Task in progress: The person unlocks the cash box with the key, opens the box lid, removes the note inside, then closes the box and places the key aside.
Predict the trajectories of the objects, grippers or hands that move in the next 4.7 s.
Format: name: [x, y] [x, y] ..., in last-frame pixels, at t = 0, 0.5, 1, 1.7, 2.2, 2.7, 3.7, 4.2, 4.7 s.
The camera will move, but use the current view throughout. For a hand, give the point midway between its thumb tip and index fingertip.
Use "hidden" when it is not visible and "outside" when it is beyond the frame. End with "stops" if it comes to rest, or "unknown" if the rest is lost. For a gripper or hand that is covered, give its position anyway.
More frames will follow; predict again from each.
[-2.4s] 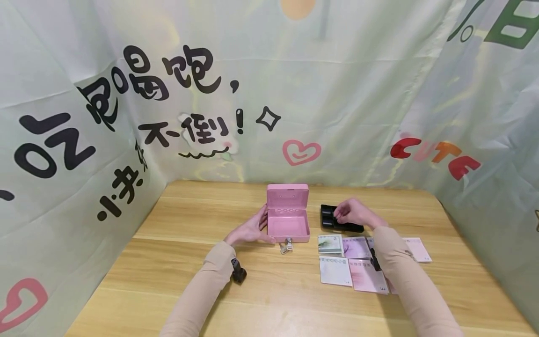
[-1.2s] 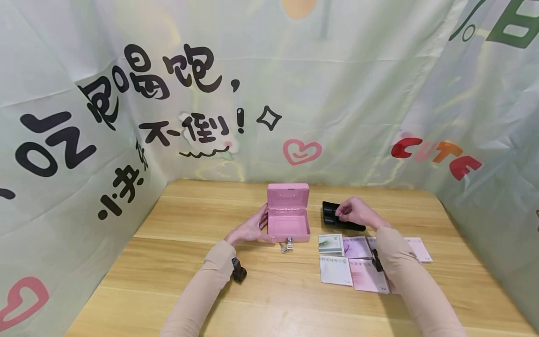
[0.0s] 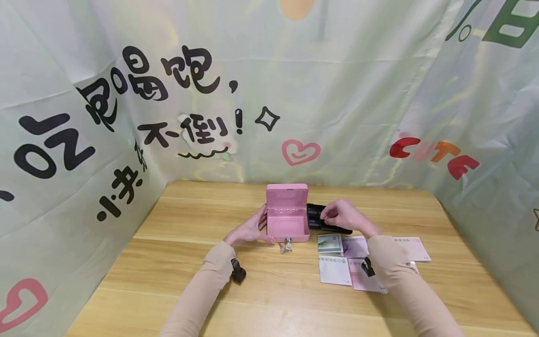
black plastic coin tray: [328, 218] [319, 220] [303, 220] [292, 221] [289, 221] stops
right hand: [328, 222] [319, 223] [303, 223] [292, 222] [290, 222] [290, 223] [290, 225] [287, 225] [284, 215]

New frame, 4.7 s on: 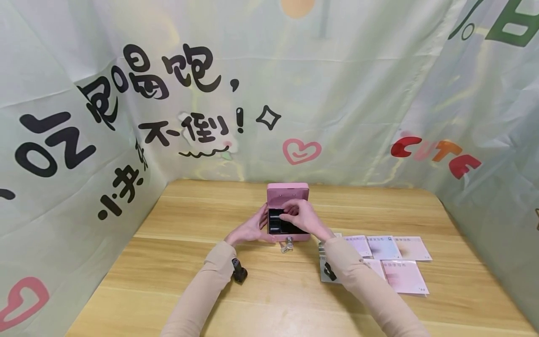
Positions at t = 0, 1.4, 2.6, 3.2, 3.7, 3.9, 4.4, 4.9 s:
pink metal cash box: [288, 222] [288, 220] [289, 222] [289, 224] [278, 227] [272, 227] [271, 225] [271, 218]
small silver keys on a ring: [287, 246] [287, 246] [287, 246] [287, 246] [280, 251] [275, 251] [275, 248] [278, 241]
left hand: [276, 221] [273, 197] [273, 222] [274, 225] [267, 226] [266, 227] [264, 225] [266, 220]
right hand: [285, 214] [309, 192] [315, 220] [315, 224] [304, 227] [298, 227] [297, 229] [288, 240]

